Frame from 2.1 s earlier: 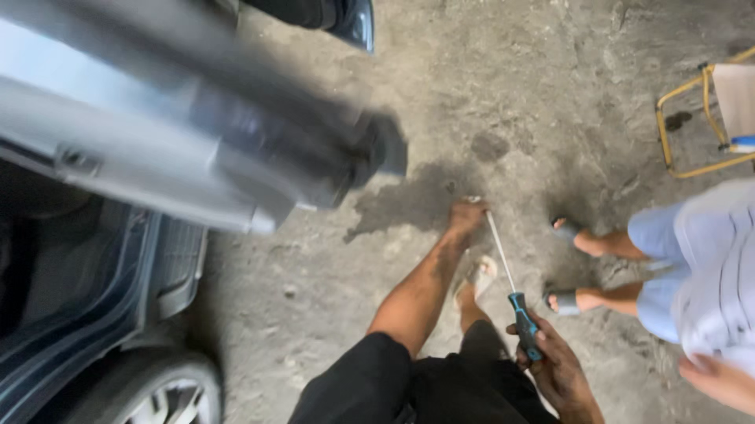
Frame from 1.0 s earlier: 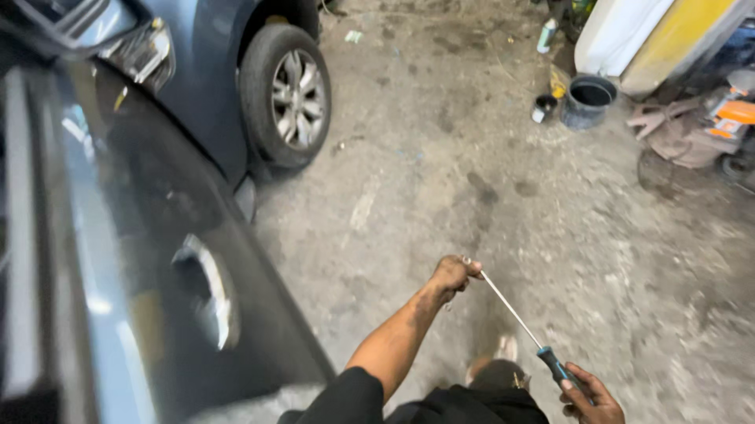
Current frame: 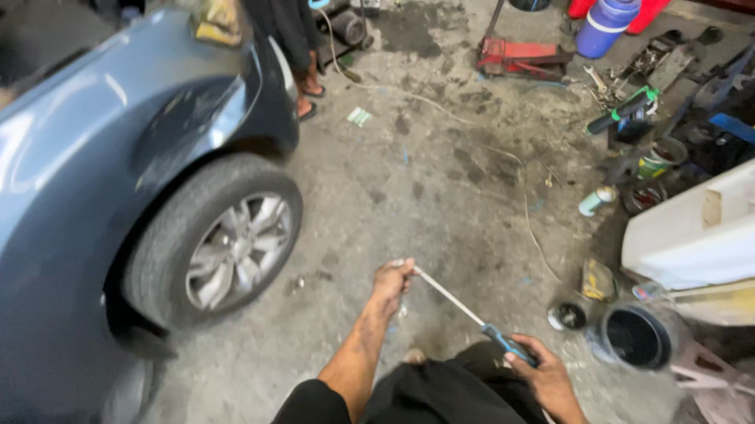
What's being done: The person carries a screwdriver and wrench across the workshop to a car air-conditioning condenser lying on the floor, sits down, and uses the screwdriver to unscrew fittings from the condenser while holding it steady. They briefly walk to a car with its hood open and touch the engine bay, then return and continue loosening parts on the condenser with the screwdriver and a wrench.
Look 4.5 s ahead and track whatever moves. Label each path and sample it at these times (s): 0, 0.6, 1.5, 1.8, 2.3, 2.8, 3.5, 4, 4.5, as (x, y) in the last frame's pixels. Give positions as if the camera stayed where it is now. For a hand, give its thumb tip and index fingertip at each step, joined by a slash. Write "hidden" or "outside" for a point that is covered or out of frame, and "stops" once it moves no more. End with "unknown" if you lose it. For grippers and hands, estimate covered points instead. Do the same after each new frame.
long screwdriver with blue and black handle: (478, 320) (460, 100) outside outside outside outside (386, 1) outside (377, 4)
small silver wrench: (401, 292) (390, 118) outside outside outside outside (376, 18) (368, 26) (360, 29)
left hand: (413, 259)/(415, 267) (394, 93)/(397, 102) outside outside outside outside (365, 12)/(364, 15) (364, 13)/(359, 22) (361, 21)/(358, 27)
right hand: (509, 356)/(512, 339) (494, 110)/(492, 99) outside outside outside outside outside/(392, 2) outside (384, 2)/(383, 3)

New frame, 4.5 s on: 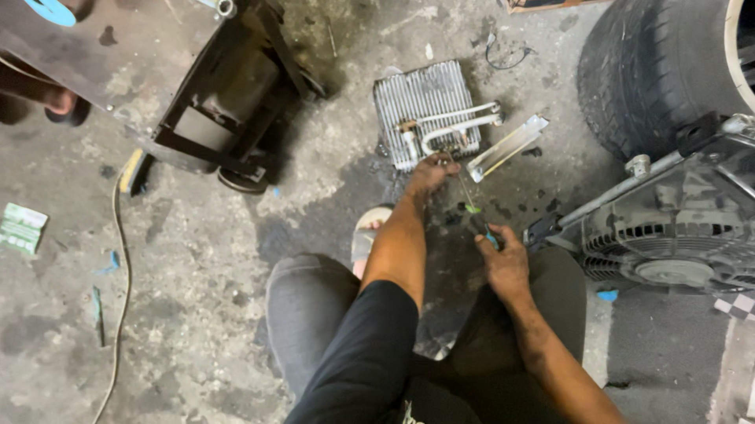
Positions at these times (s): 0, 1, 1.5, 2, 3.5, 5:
long screwdriver with blue and black handle: (477, 214) (480, 210) (473, 211) (478, 207) (447, 236) (447, 233)
finned aluminium condenser with pipes: (427, 114) (427, 114) (427, 114) (423, 103) (422, 124) (412, 121)
left hand: (458, 167)/(451, 159) (465, 162)/(425, 137) (462, 166)/(425, 141) (468, 160)/(431, 131) (427, 176)/(409, 157) (435, 177)/(407, 154)
right hand: (479, 240)/(490, 230) (510, 230)/(488, 231) (492, 231)/(484, 238) (491, 229)/(489, 229) (454, 252)/(454, 243) (452, 258)/(452, 231)

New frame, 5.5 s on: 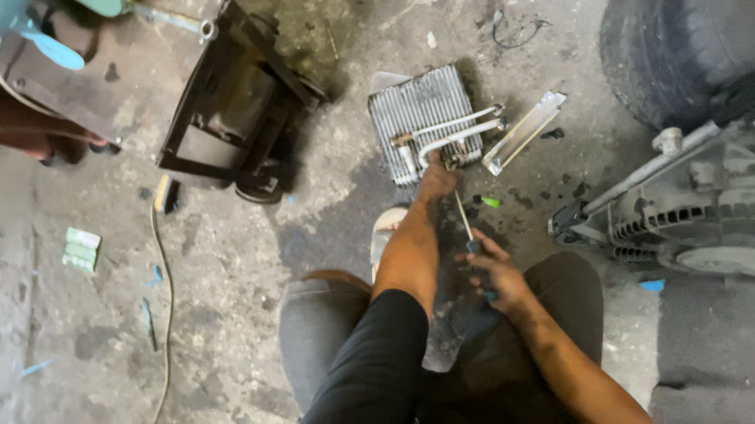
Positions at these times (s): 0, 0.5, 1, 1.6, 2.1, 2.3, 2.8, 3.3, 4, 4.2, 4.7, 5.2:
long screwdriver with blue and black handle: (470, 236) (474, 240) (507, 222) (492, 220) (490, 216) (490, 217) (497, 202) (486, 199) (504, 205) (515, 201) (520, 169) (515, 165)
small silver wrench: hidden hidden hidden hidden hidden hidden (437, 168) (417, 172) (416, 235) (423, 236) (421, 235) (419, 231)
finned aluminium condenser with pipes: (425, 124) (425, 128) (424, 128) (418, 132) (413, 133) (412, 134) (408, 127) (405, 127) (406, 160) (406, 155) stops
left hand: (461, 171)/(432, 147) (463, 161)/(437, 140) (478, 161)/(448, 143) (467, 167)/(440, 147) (467, 165)/(432, 149) (465, 166)/(432, 143) (458, 159)/(428, 147) (427, 171)/(412, 157) (448, 185)/(428, 190) (452, 184)/(436, 194) stops
right hand: (472, 262)/(472, 236) (477, 246)/(471, 223) (509, 238)/(501, 209) (497, 235)/(500, 220) (495, 243)/(494, 213) (497, 249)/(497, 210) (509, 228)/(517, 207) (512, 221)/(514, 211) (532, 228)/(531, 215) (543, 226)/(539, 213) (527, 209)/(525, 192) (522, 204)/(519, 189)

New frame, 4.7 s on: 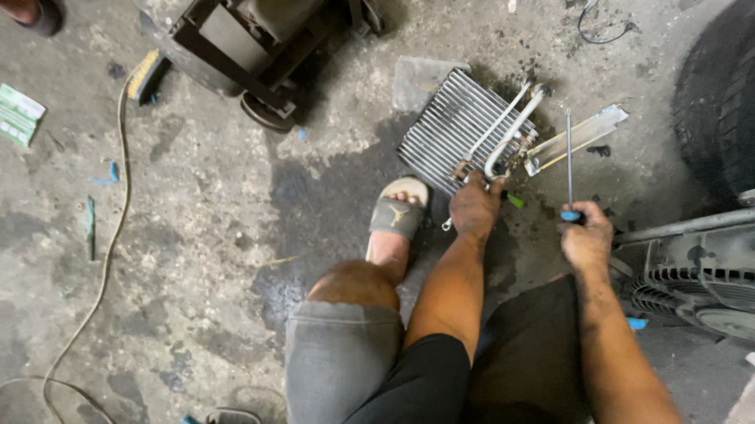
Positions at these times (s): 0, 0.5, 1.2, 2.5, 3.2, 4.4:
long screwdriver with blue and black handle: (570, 183) (565, 177) (550, 168) (625, 223) (695, 310) (558, 258)
small silver wrench: (449, 221) (448, 216) hidden hidden (431, 132) (427, 108)
finned aluminium condenser with pipes: (467, 132) (468, 132) (466, 126) (511, 153) (525, 164) (514, 145)
left hand: (502, 180)/(481, 183) (502, 179)/(484, 182) (496, 179)/(483, 171) (500, 147)/(483, 113) (495, 171)/(496, 123) (500, 136)/(495, 91)
right hand: (561, 224)/(566, 207) (557, 218)/(560, 202) (536, 202)/(541, 184) (584, 272)/(599, 252) (621, 353)/(636, 342) (566, 293)/(568, 264)

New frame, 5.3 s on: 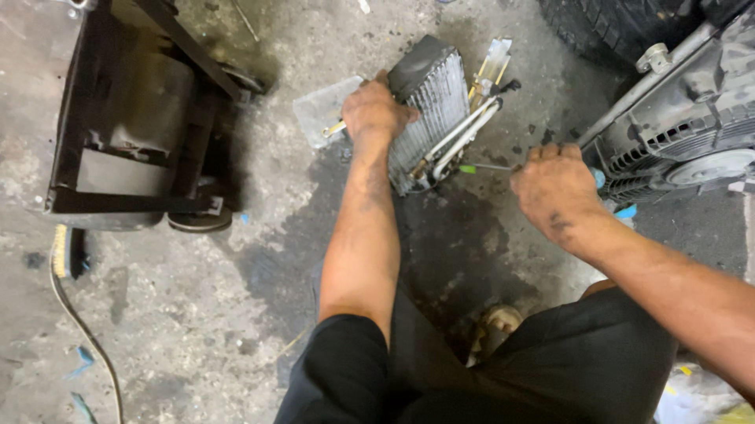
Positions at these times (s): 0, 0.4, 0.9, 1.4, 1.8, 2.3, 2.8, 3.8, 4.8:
long screwdriver with blue and black handle: (519, 170) (498, 165) (526, 183) (507, 152) (525, 181) (527, 174) (491, 210) (463, 233) (446, 202)
small silver wrench: (336, 127) (338, 131) (336, 131) (330, 134) (328, 133) (312, 142) (312, 142) (322, 142) hidden
finned aluminium condenser with pipes: (431, 117) (433, 119) (431, 118) (427, 120) (426, 119) (407, 120) (407, 117) (412, 117) (405, 132)
left hand: (415, 117)/(385, 81) (418, 120)/(385, 80) (418, 118)/(385, 79) (412, 120)/(379, 77) (411, 121)/(378, 78) (393, 117)/(356, 80) (391, 113)/(354, 80) (400, 113)/(366, 87) (389, 128)/(355, 123)
right hand: (529, 190)/(532, 188) (499, 180)/(505, 167) (559, 207)/(539, 182) (506, 172)/(512, 167) (562, 200)/(538, 182) (556, 199)/(538, 178) (508, 232)/(501, 210) (465, 254)/(470, 235) (440, 212)/(439, 224)

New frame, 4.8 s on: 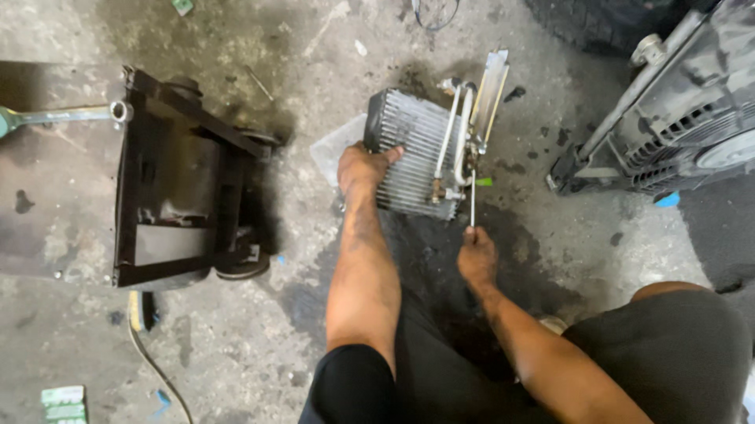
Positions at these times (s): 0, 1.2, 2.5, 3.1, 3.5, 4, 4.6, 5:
long screwdriver with blue and black handle: (473, 212) (473, 218) (475, 211) (528, 200) (513, 185) (529, 170) (533, 175) (535, 179)
finned aluminium condenser with pipes: (419, 153) (414, 161) (414, 162) (402, 161) (400, 158) (397, 159) (394, 159) (398, 165)
left hand: (402, 152)/(370, 153) (399, 159)/(362, 147) (396, 162)/(365, 153) (376, 154)/(363, 161) (427, 153)/(417, 150) (448, 174)/(436, 159) (443, 179)/(436, 171) (426, 167)/(421, 159)
right hand: (468, 224)/(470, 235) (466, 225)/(470, 230) (471, 213)/(467, 225) (540, 220)/(526, 202) (548, 212)/(535, 175) (560, 188)/(552, 165) (567, 195)/(554, 167) (569, 195)/(558, 168)

